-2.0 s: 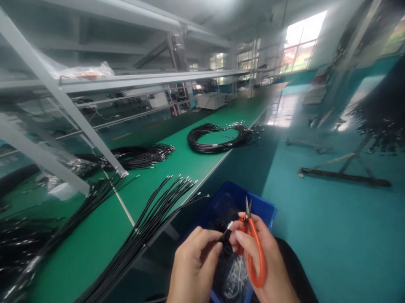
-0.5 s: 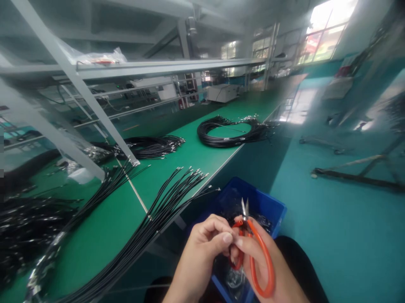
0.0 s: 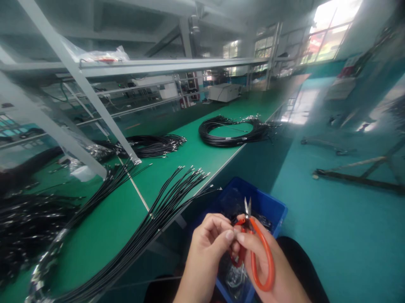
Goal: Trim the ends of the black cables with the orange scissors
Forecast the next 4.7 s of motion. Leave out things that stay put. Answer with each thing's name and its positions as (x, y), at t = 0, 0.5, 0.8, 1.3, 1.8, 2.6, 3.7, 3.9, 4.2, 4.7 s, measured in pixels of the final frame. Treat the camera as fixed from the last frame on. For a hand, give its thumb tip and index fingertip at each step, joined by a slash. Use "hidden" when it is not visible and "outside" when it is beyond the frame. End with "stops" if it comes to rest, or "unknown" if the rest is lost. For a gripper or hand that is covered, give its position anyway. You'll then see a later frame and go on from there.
orange-handled scissors: (254, 242) (253, 236) (253, 236) (253, 234) (251, 234) (252, 238) (240, 253) (239, 250) (240, 250) (244, 251)
black cable: (233, 234) (226, 226) (229, 230) (230, 233) (230, 231) (228, 228) (216, 219) (220, 222) stops
left hand: (233, 231)/(232, 235) (219, 230)/(229, 228) (235, 238)/(237, 243) (235, 238)/(228, 245) (235, 236)/(229, 242) (232, 232)/(226, 238) (219, 223)/(220, 225) (224, 226)/(224, 229) (225, 227)/(224, 228) (223, 223)/(222, 225)
right hand: (239, 229)/(241, 220) (239, 224)/(240, 217) (238, 222)/(238, 217) (235, 223)/(245, 211) (235, 222)/(243, 209) (241, 226)/(247, 213) (222, 257)/(224, 254) (222, 248)/(223, 248) (223, 246)/(224, 247) (226, 248)/(229, 251)

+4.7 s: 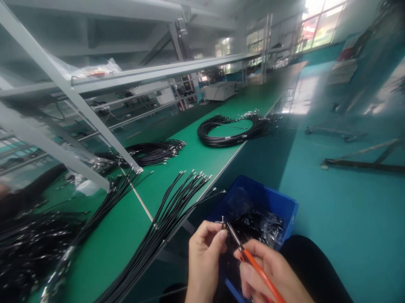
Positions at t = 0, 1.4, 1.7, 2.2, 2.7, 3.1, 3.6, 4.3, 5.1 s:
orange-handled scissors: (252, 261) (258, 241) (263, 250) (261, 262) (260, 258) (263, 267) (272, 254) (286, 236) (271, 244)
black cable: (223, 226) (237, 237) (229, 233) (226, 234) (226, 233) (226, 235) (155, 239) hidden hidden
left hand: (228, 230)/(226, 232) (235, 239)/(241, 246) (230, 237)/(229, 243) (232, 240)/(224, 245) (230, 238)/(224, 243) (234, 243)/(230, 246) (168, 243)/(173, 244) (242, 240)/(251, 237) (246, 244)/(247, 251)
right hand: (232, 259)/(236, 261) (236, 229)/(246, 217) (240, 246)/(244, 229) (252, 263)/(243, 265) (244, 254)/(244, 276) (249, 284)/(249, 268) unknown

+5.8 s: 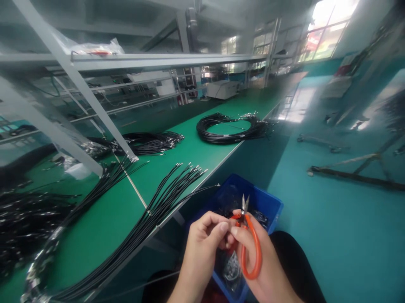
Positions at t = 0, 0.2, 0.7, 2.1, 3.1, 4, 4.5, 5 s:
orange-handled scissors: (248, 234) (249, 234) (246, 229) (233, 243) (237, 245) (242, 243) (245, 233) (233, 241)
black cable: (230, 224) (226, 225) (225, 221) (214, 220) (213, 216) (218, 216) (224, 227) (222, 225)
left hand: (229, 223)/(230, 232) (225, 221)/(227, 230) (216, 225)/(225, 219) (218, 226)/(218, 230) (215, 220)/(217, 218) (218, 220)/(220, 222) (224, 229)/(227, 236) (221, 228)/(224, 233)
right hand: (231, 224)/(235, 215) (232, 224)/(234, 216) (231, 218)/(233, 210) (226, 232)/(230, 220) (220, 243)/(221, 245) (228, 250)/(232, 234) (227, 221)/(234, 210) (228, 229)/(228, 218)

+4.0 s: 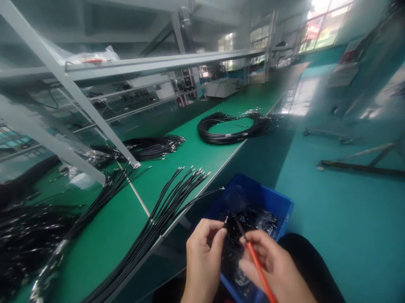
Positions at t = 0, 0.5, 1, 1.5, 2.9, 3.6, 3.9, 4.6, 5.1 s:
orange-handled scissors: (253, 255) (256, 246) (243, 255) (256, 265) (282, 251) (266, 241) (261, 237) (273, 239) (255, 246)
black cable: (225, 225) (232, 238) (230, 235) (218, 232) (219, 245) hidden hidden hidden hidden
black cable: hidden hidden hidden hidden hidden (148, 227) (201, 210) (245, 238) (240, 235)
left hand: (224, 230)/(227, 232) (232, 241)/(236, 248) (228, 240)/(232, 245) (218, 235)/(222, 241) (216, 248)/(220, 247) (151, 228)/(153, 229) (199, 218)/(199, 205) (244, 241)/(246, 249) (240, 234)/(237, 240)
right hand: (238, 264)/(241, 245) (235, 232)/(242, 219) (237, 240)/(236, 228) (245, 276)/(234, 264) (265, 240)/(260, 231) unknown

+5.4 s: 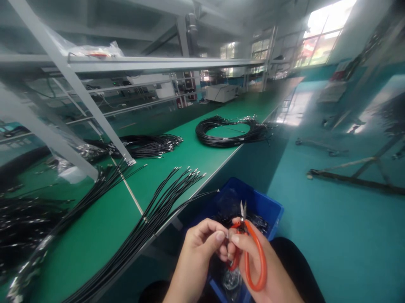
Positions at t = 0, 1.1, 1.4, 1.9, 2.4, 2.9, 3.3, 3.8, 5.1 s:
orange-handled scissors: (249, 244) (243, 235) (245, 242) (235, 243) (232, 258) (234, 259) (237, 261) (236, 261) (250, 262)
black cable: (227, 237) (224, 235) (223, 233) (222, 233) (212, 227) (216, 227) (214, 227) (216, 227) (216, 230)
left hand: (226, 231)/(228, 238) (227, 240)/(223, 247) (225, 237)/(222, 245) (224, 236)/(220, 244) (214, 230)/(214, 234) (218, 231)/(219, 234) (216, 228)/(216, 232) (216, 229)/(219, 232) (217, 233)/(216, 237)
right hand: (233, 232)/(235, 223) (227, 223)/(234, 213) (229, 228)/(239, 217) (233, 241)/(225, 230) (214, 264)/(217, 260) (213, 256)/(218, 253) (218, 264)/(222, 262) (220, 270)/(225, 264) (239, 271)/(233, 269)

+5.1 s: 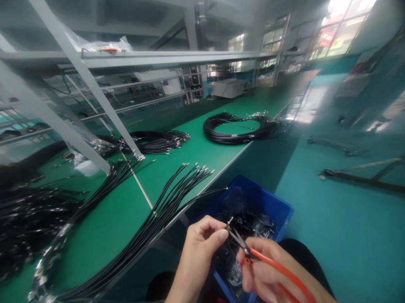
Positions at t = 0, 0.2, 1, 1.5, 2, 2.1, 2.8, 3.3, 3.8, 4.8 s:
orange-handled scissors: (265, 263) (264, 260) (264, 265) (282, 256) (292, 251) (292, 251) (288, 251) (280, 244) (260, 251) (259, 246)
black cable: (227, 227) (227, 227) (229, 232) (160, 224) hidden hidden hidden hidden hidden hidden
black cable: hidden hidden hidden hidden (159, 214) (154, 215) (252, 234) (252, 243) (247, 239) (233, 233)
left hand: (229, 231)/(227, 234) (229, 231)/(228, 234) (233, 242)/(236, 246) (162, 229)/(165, 231) (157, 219)/(159, 218) (154, 215)/(157, 212) (248, 241)/(255, 241) (253, 250)/(256, 256) (249, 240)/(244, 246) (227, 238)/(238, 232)
right hand: (253, 270)/(245, 267) (249, 268)/(248, 277) (242, 274)/(244, 262) (266, 246)/(258, 234) (274, 236)/(267, 225) (273, 236)/(265, 225) (262, 234)/(266, 217) (259, 231)/(266, 215) (242, 240)/(247, 223) (244, 230)/(245, 222)

